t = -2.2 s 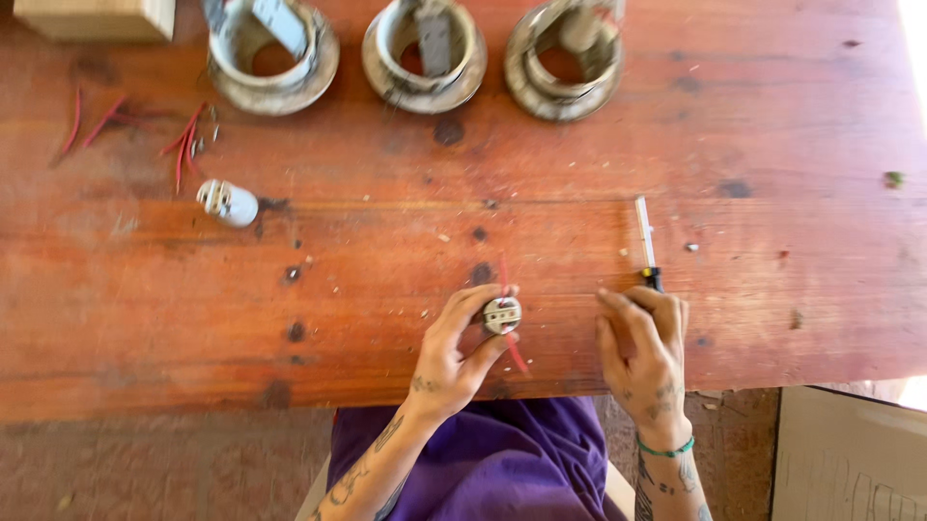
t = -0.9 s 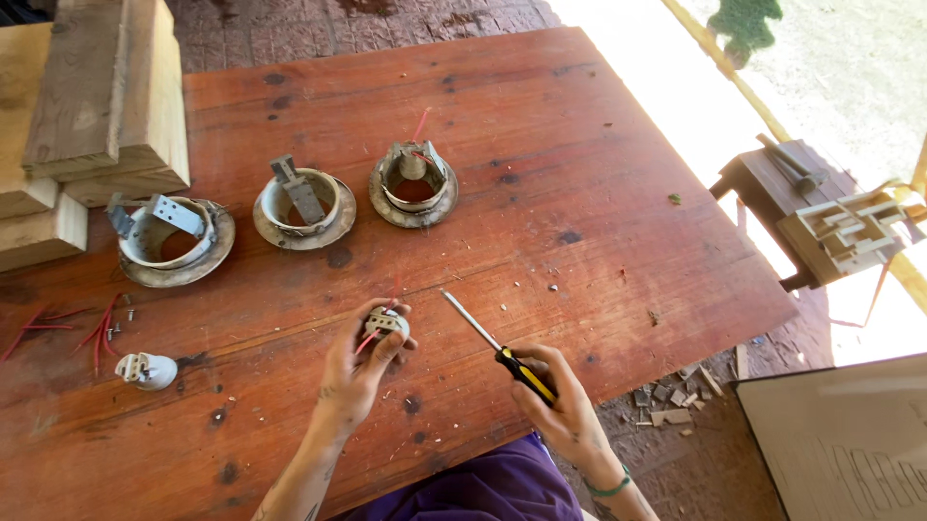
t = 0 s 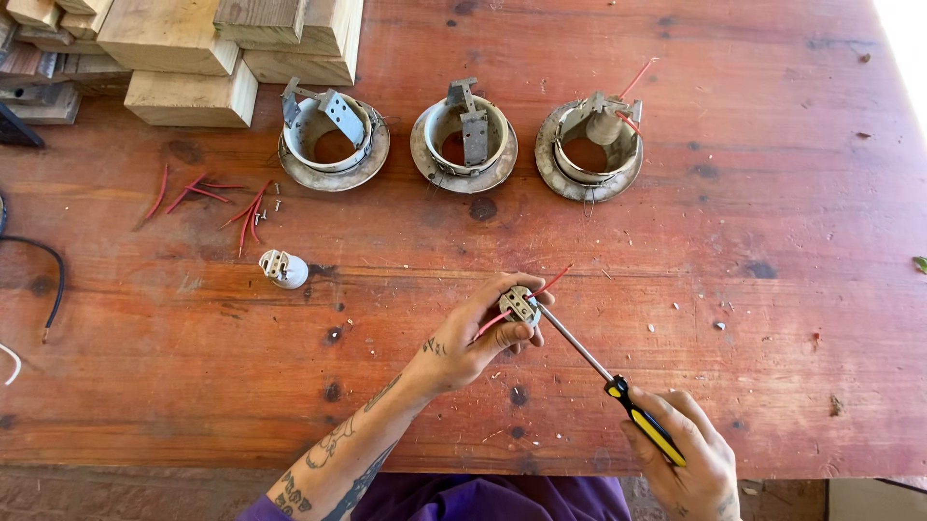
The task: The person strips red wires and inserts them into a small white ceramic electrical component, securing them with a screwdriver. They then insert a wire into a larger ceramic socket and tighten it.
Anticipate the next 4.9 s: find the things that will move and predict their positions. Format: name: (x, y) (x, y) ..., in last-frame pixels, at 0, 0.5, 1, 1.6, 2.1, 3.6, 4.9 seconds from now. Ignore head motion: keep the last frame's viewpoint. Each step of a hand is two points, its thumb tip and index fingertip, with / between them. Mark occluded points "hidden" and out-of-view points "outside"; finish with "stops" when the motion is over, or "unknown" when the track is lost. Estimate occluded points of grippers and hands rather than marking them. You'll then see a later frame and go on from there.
small ceramic socket with two red wires: (520, 305) (520, 306) (522, 306) (526, 313) (523, 312) (523, 316) (533, 323)
black and yellow screwdriver: (611, 381) (615, 379) (615, 379) (624, 378) (621, 387) (622, 387) (632, 384)
left hand: (530, 328)/(542, 285) (529, 326)/(544, 291) (532, 326)/(544, 292) (539, 333)/(553, 300) (536, 334)/(548, 299) (536, 337)/(546, 304) (548, 344)/(553, 315)
right hand: (626, 426)/(639, 391) (631, 422)/(639, 394) (631, 421)/(637, 395) (663, 408)/(641, 396) (653, 416)/(640, 404) (659, 416)/(642, 403) (699, 426)/(693, 410)

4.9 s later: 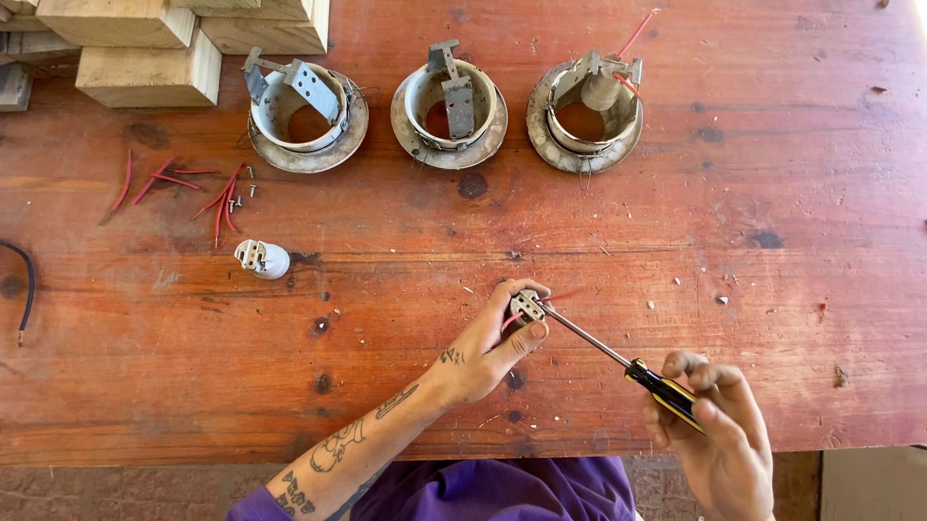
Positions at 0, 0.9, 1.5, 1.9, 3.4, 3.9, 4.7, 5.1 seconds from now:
small ceramic socket with two red wires: (527, 307) (525, 324) (526, 323) (524, 318) (525, 324) stops
black and yellow screwdriver: (632, 366) (615, 389) (625, 366) (618, 362) stops
left hand: (543, 329)/(547, 297) (525, 325)/(549, 321) (525, 311)/(548, 320) (521, 306)/(540, 313) (527, 315)/(542, 321) (527, 304)/(540, 320) (516, 300)/(546, 318) (520, 305)/(544, 321)
right hand: (702, 408)/(696, 391) (668, 442)/(674, 418) (683, 422)/(692, 395) (697, 399)/(668, 371) (619, 383)/(635, 399) (604, 378)/(612, 353) (631, 370)/(626, 353) (624, 365)/(604, 396)

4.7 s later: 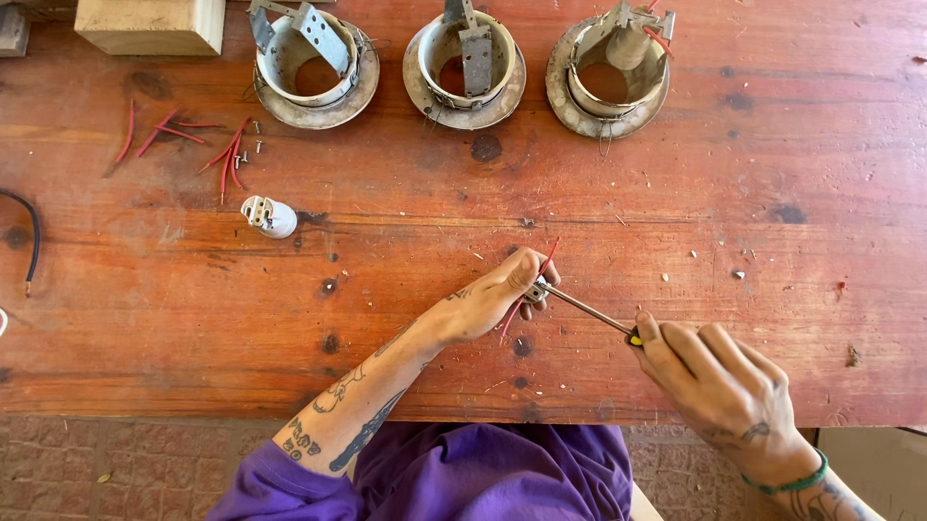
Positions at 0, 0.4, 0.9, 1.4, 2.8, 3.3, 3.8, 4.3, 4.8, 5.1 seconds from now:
black and yellow screwdriver: (630, 333) (627, 338) (631, 332) (626, 327) (633, 312) (627, 330) (629, 331) (636, 315) (626, 329) (626, 325)
right hand: (643, 337)/(638, 320) (634, 333)/(612, 364) (627, 339)/(637, 308) (630, 348)/(640, 326) (638, 323)/(644, 308) (622, 348)/(632, 335) (618, 348)/(642, 339) (644, 321)/(646, 294) (628, 351)/(633, 327) (625, 340)/(639, 311)

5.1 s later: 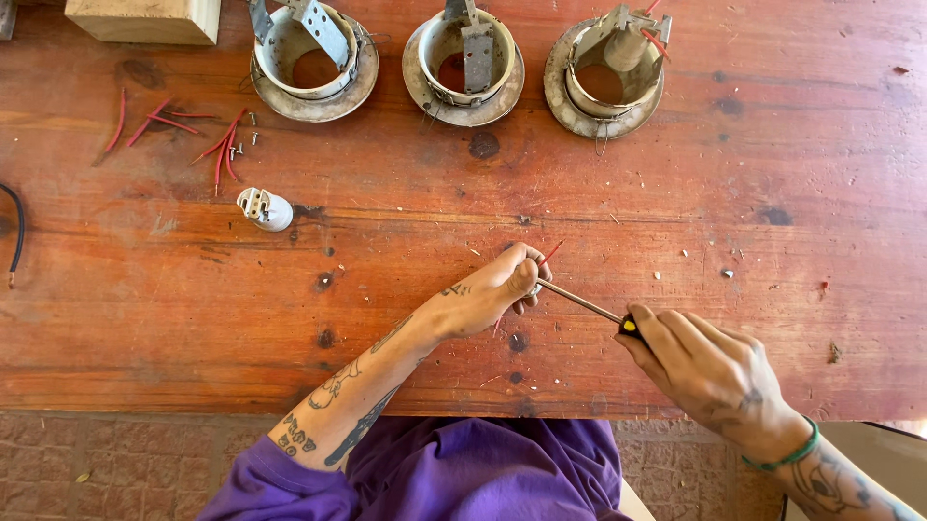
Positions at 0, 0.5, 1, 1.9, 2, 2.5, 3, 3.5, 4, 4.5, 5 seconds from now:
black and yellow screwdriver: (623, 321) (623, 331) (633, 326) (632, 340) (631, 340) (629, 342) (637, 332) (630, 348) (642, 362) (626, 347) (627, 348)
left hand: (528, 265)/(547, 281) (534, 270)/(560, 280) (550, 323)/(567, 284) (555, 313)/(549, 297) (554, 312)/(548, 296) (550, 307)/(540, 293) (560, 310)/(550, 295) (552, 311)/(545, 300) (560, 299)/(555, 278) stops
right hand: (621, 336)/(636, 307) (624, 346)/(630, 341) (639, 346)/(637, 342) (637, 362)/(644, 340) (641, 363)/(641, 344) (633, 366)/(650, 355) (641, 357)/(652, 333) (640, 348)/(662, 395) (653, 394)/(660, 356) (632, 364)/(638, 338) (634, 362)/(641, 342)

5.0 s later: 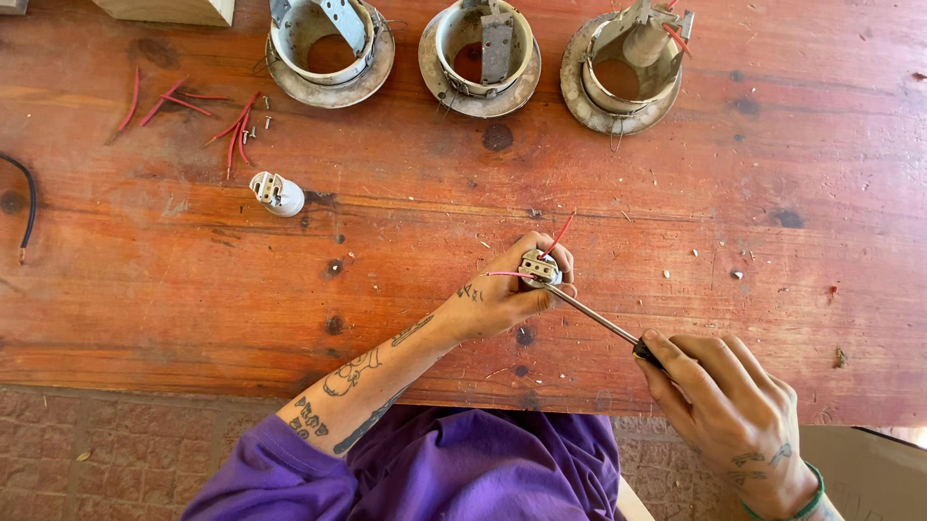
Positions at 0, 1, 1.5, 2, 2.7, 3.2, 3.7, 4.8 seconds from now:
black and yellow screwdriver: (637, 343) (638, 331) (635, 314) (636, 313) (631, 320) (623, 316) (627, 318) (646, 327)
left hand: (569, 294)/(563, 276) (567, 282)/(560, 264) (556, 277)/(557, 256) (563, 273)/(550, 254) (562, 274)/(551, 256) (559, 267)/(549, 246) (555, 275)/(550, 259) (566, 289)/(561, 269)
right hand: (644, 357)/(651, 337) (649, 328)/(637, 326) (649, 319)/(645, 339) (646, 333)/(652, 314) (625, 360)/(646, 322) (623, 332)/(625, 335) (632, 338)/(633, 327) (646, 340)/(668, 325)

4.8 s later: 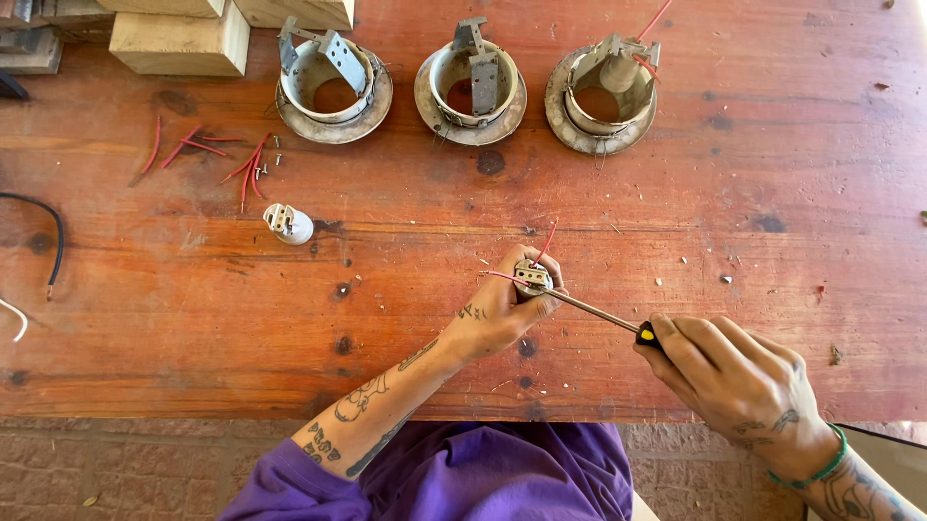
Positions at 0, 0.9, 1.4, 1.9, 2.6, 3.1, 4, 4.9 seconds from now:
black and yellow screwdriver: (639, 330) (631, 334) (639, 317) (629, 336) (642, 320) (630, 346) (637, 349) (725, 251)
left hand: (561, 300)/(555, 280) (559, 297)/(553, 280) (562, 293)/(552, 275) (557, 301)/(552, 280) (554, 304)/(545, 278) (557, 307)/(554, 279) (569, 310)/(561, 286) (561, 295)/(551, 252)
right hand: (640, 342)/(658, 327) (637, 337)/(665, 377) (637, 336)/(657, 318) (640, 353)/(656, 361) (635, 344)/(651, 310) (640, 347)/(623, 391) (642, 339)/(626, 393) (578, 311)/(586, 296)

